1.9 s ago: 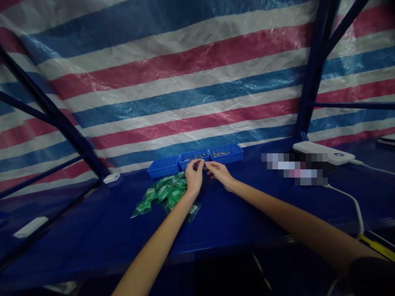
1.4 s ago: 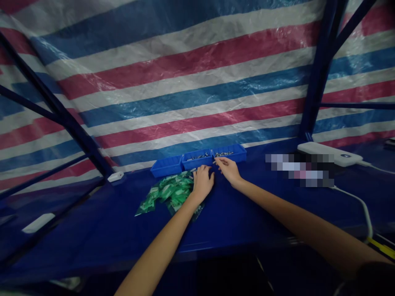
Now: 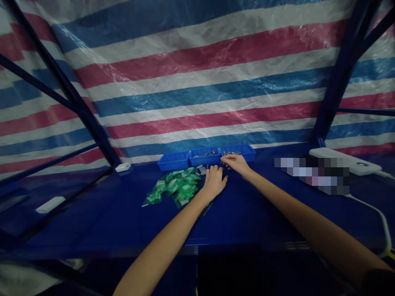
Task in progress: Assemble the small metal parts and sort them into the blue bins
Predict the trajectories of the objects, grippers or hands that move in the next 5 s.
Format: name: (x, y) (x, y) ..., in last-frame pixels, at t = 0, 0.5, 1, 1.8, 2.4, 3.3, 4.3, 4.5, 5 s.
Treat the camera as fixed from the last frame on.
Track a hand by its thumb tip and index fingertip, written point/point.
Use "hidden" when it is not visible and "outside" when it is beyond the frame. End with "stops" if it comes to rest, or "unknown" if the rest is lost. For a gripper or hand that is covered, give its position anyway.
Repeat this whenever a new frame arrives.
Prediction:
left hand: (226, 176)/(224, 173) (223, 174)/(224, 170) (215, 160)/(213, 158) (205, 173)/(203, 171) (221, 180)/(220, 176) (214, 161)/(212, 157) (213, 165)/(211, 163) (216, 175)/(214, 174) (230, 183)/(225, 179)
right hand: (221, 158)/(220, 159) (218, 162)/(216, 165) (215, 166)/(212, 168) (221, 158)/(220, 159) (218, 161)/(218, 162) (216, 161)/(213, 162) (217, 162)/(216, 164) (221, 160)/(220, 162) (218, 159)/(216, 153)

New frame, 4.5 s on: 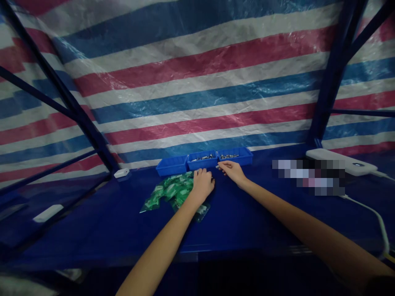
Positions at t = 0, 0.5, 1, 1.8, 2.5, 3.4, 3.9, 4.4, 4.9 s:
left hand: (214, 179)/(212, 178) (228, 187)/(223, 183) (216, 172)/(215, 169) (213, 164)/(210, 161) (217, 177)/(214, 174) (219, 180)/(218, 175) (213, 174)/(216, 170) (217, 171)/(216, 170) (211, 165)/(213, 162)
right hand: (218, 164)/(218, 165) (215, 163)/(214, 157) (214, 167)/(211, 170) (214, 166)/(211, 165) (219, 163)/(218, 163) (218, 169)/(214, 167) (218, 180)/(212, 178) (217, 178)/(214, 177) (215, 166)/(212, 165)

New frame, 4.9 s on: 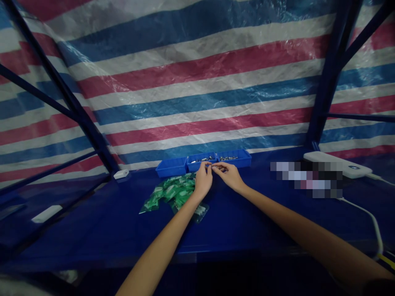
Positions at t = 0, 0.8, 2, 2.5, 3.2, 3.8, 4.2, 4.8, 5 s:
left hand: (210, 166)/(212, 164) (202, 176)/(200, 174) (231, 192)/(225, 195) (208, 163)/(209, 168) (207, 158)/(208, 168) (213, 172)/(207, 172) (216, 181)/(215, 177) (211, 173)/(211, 171) (208, 166)/(209, 164)
right hand: (214, 168)/(211, 166) (216, 168)/(215, 167) (205, 154)/(205, 151) (212, 161)/(211, 167) (208, 165)/(211, 164) (215, 162)/(214, 162) (215, 161)/(215, 163) (212, 164)/(210, 168) (212, 163)/(209, 165)

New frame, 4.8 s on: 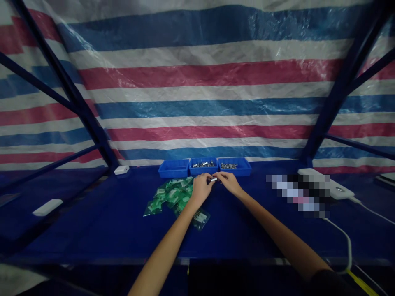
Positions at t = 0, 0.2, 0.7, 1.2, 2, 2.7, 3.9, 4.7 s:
left hand: (214, 181)/(214, 179) (212, 175)/(212, 173) (214, 172)/(213, 169) (212, 178)/(208, 174) (206, 188)/(201, 177) (208, 185)/(209, 182) (202, 185)/(197, 182) (207, 187)/(204, 184)
right hand: (216, 173)/(212, 176) (216, 172)/(213, 173) (214, 178)/(213, 175) (217, 174)/(215, 175) (217, 170)/(216, 162) (217, 181)/(213, 179) (216, 174)/(216, 174) (215, 182)/(212, 179)

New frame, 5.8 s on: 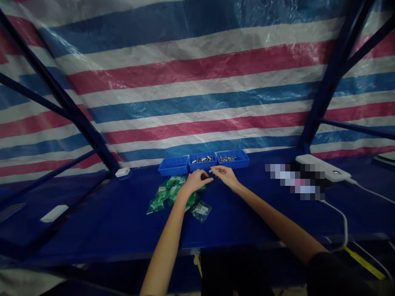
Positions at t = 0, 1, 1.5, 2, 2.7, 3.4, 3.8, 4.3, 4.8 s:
small green plastic bag: hidden (203, 168) (210, 164) (195, 154) (178, 164) (182, 164) stops
small green plastic bag: hidden hidden hidden (195, 178) (195, 178) (209, 177) (216, 176) (216, 170) (220, 162)
left hand: (213, 179)/(209, 178) (206, 164)/(207, 164) (208, 167)/(211, 166) (192, 153)/(192, 160) (178, 164)/(176, 162) (207, 180)/(208, 173) (216, 178)/(216, 172) (214, 162)/(215, 161) (219, 164)/(219, 161)
right hand: (212, 170)/(210, 169) (210, 172)/(210, 170) (218, 166)/(217, 168) (214, 169)/(212, 168) (208, 183)/(204, 183) (216, 173)/(211, 172) (217, 171)/(214, 169) (215, 170)/(215, 166) (220, 165)/(220, 163)

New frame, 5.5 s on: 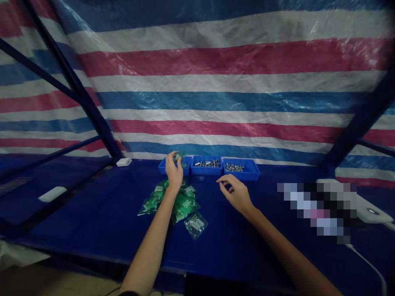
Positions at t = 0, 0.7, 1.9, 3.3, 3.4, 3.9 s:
clear bag of metal parts: (196, 224) (196, 224) (195, 224) (218, 182) (222, 180) (219, 177)
pile of green plastic bags: (170, 201) (170, 201) (175, 203) (200, 203) (202, 205) (200, 209)
left hand: (180, 158)/(178, 152) (178, 166)/(178, 155) (180, 185)/(167, 179) (204, 208)/(191, 194) (203, 201)/(193, 190) (216, 177)/(215, 175)
right hand: (222, 184)/(218, 183) (215, 195)/(209, 195) (200, 238)/(193, 221) (223, 178)/(221, 180) (226, 176)/(223, 177) (221, 181)/(220, 176)

